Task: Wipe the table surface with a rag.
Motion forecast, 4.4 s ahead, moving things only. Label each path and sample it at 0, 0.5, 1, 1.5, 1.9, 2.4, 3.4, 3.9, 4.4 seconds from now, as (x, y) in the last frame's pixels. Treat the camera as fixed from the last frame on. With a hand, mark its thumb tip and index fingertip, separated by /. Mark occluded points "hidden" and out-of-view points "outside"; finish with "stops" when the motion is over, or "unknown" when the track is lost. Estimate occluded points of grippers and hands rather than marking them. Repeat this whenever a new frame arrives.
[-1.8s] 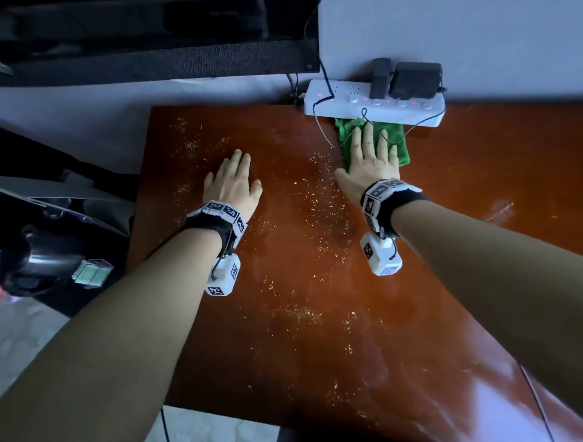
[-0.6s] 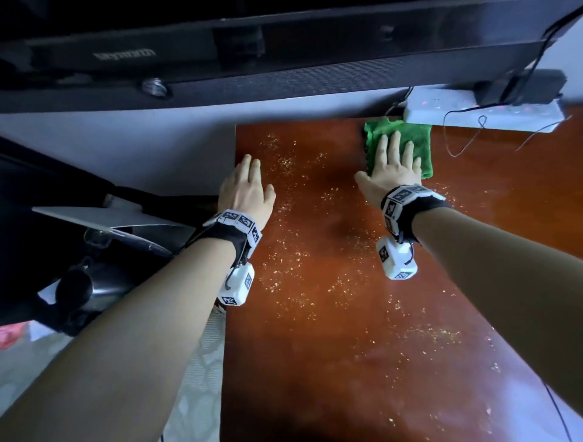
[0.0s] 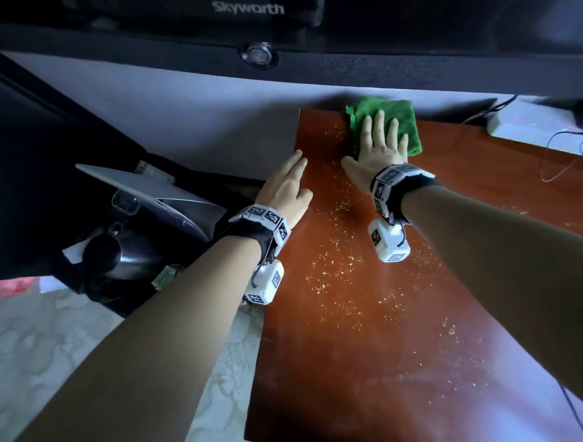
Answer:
green cleaning rag: (383, 127) (371, 121) (422, 128) (337, 119) (338, 122) (314, 126) (330, 143) (325, 210) (320, 279)
left hand: (301, 188)/(302, 156) (300, 177)/(304, 156) (299, 182)/(305, 159) (294, 170)/(302, 145) (358, 147)/(350, 112) (331, 157)/(321, 122) (356, 183)/(341, 141) unknown
right hand: (345, 158)/(369, 118) (351, 146)/(360, 111) (391, 141)/(410, 113) (323, 146)/(321, 111) (389, 158)/(404, 127) (393, 159)/(403, 125) (400, 191)/(403, 151) (424, 212)/(427, 176) (407, 277)/(407, 235)

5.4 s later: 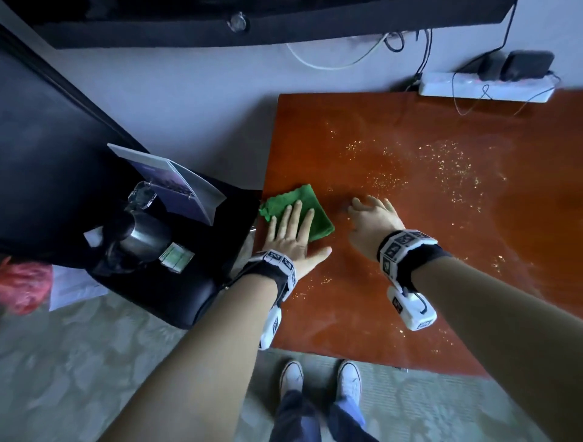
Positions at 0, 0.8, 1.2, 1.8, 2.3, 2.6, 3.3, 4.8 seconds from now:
green cleaning rag: (297, 214) (284, 257) (264, 271) (304, 295) (367, 323) (304, 321) (411, 336) (396, 218)
left hand: (328, 249)/(310, 209) (255, 321)/(239, 282) (259, 334)/(250, 331) (228, 322)/(248, 276) (220, 322)/(248, 278) (224, 321)/(247, 278) (282, 327)/(281, 287) (300, 213)/(301, 187)
right hand: (355, 228)/(350, 211) (268, 288)/(270, 251) (248, 307)/(245, 267) (275, 327)/(290, 285) (341, 348)/(354, 308) (273, 358)/(290, 312) (360, 343)/(392, 311) (357, 240)/(381, 207)

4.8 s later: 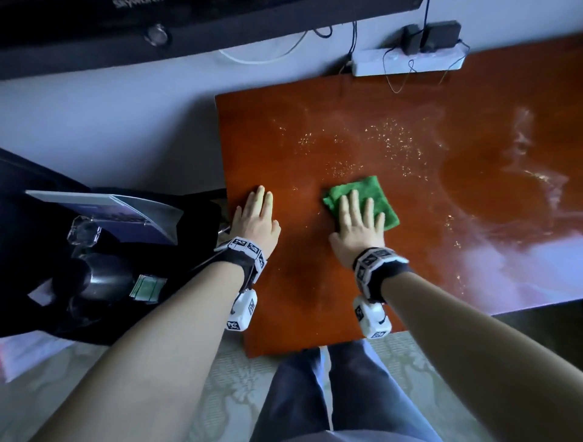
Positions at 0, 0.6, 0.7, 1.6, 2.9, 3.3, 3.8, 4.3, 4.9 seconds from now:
green cleaning rag: (362, 205) (402, 163) (360, 161) (329, 134) (473, 174) (469, 185) (444, 220) (521, 238) (500, 276)
left hand: (273, 220)/(267, 193) (283, 194)/(268, 167) (283, 192)/(268, 165) (281, 183)/(267, 158) (366, 198)/(360, 169) (384, 211)/(374, 182) (396, 230)/(388, 204) (387, 281)/(381, 252) (389, 309)/(379, 276)
right hand: (332, 233)/(346, 197) (371, 183)/(387, 153) (338, 192)/(345, 157) (307, 160)/(311, 133) (442, 184)/(458, 162) (457, 212)/(449, 182) (431, 260)/(425, 221) (490, 259)/(498, 227) (487, 308)/(478, 273)

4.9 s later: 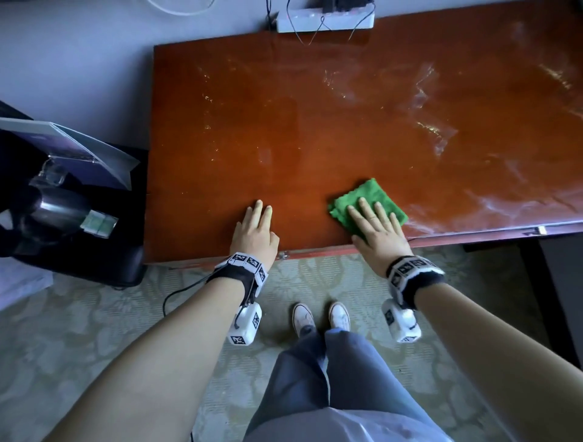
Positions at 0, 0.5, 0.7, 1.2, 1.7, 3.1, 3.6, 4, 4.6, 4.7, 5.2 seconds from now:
green cleaning rag: (367, 209) (384, 212) (380, 211) (359, 169) (306, 133) (283, 152) (268, 99) (264, 53) (272, 185) (274, 191) (276, 181)
left hand: (268, 231)/(267, 205) (291, 245)/(292, 227) (302, 240)/(308, 227) (322, 139)/(340, 115) (280, 104)/(281, 101) (250, 96)/(251, 85) (239, 51)/(243, 43) (233, 36)/(241, 32) (256, 214)/(260, 206) (256, 224)/(261, 215) (251, 175)/(254, 170)
right hand: (354, 237)/(350, 206) (389, 243)/(380, 224) (397, 229)/(386, 220) (370, 159)/(360, 151) (325, 101)/(306, 99) (334, 82)/(302, 79) (310, 44)/(291, 49) (305, 17)/(285, 31) (312, 206)/(297, 207) (316, 213)/(299, 217) (303, 169)/(294, 167)

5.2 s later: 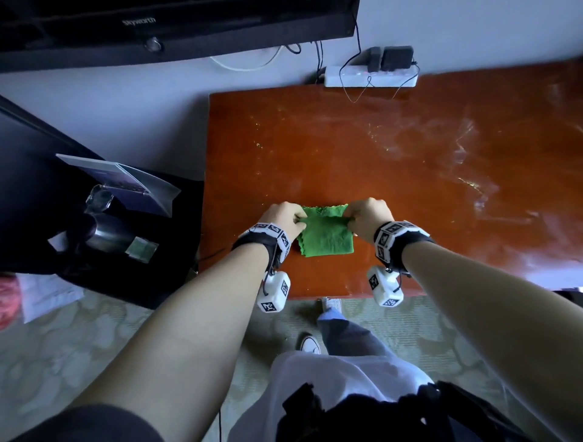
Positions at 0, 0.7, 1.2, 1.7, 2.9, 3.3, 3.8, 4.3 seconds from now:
green cleaning rag: (326, 231) (327, 223) (321, 223) (312, 219) (449, 273) (368, 277) (561, 253) (513, 233)
left hand: (303, 224)/(306, 219) (326, 233)/(328, 206) (305, 244)/(288, 215) (257, 279)/(239, 254) (293, 291)/(276, 266) (319, 290)/(303, 262) (405, 265)/(392, 236) (407, 254)/(394, 226)
right hand: (352, 221)/(343, 218) (343, 213)/(334, 206) (338, 231)/(329, 217) (292, 248)/(299, 218) (418, 295)/(436, 265) (358, 308)/(361, 274) (514, 258)/(544, 245) (486, 255)/(494, 227)

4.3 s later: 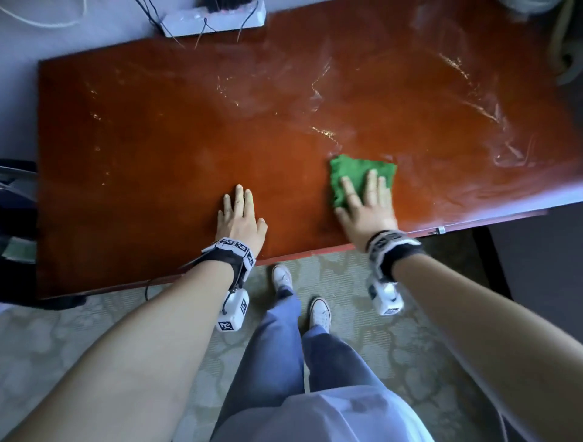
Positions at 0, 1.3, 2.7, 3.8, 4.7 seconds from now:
green cleaning rag: (362, 182) (295, 129) (274, 55) (323, 70) (425, 122)
left hand: (259, 219)/(245, 192) (259, 149)/(248, 127) (236, 115)/(217, 96) (223, 149)/(204, 130) (274, 199)/(255, 177)
right hand: (338, 210)/(346, 179) (278, 162)/(279, 129) (261, 79)/(260, 57) (306, 96)/(310, 74) (395, 139)/(409, 119)

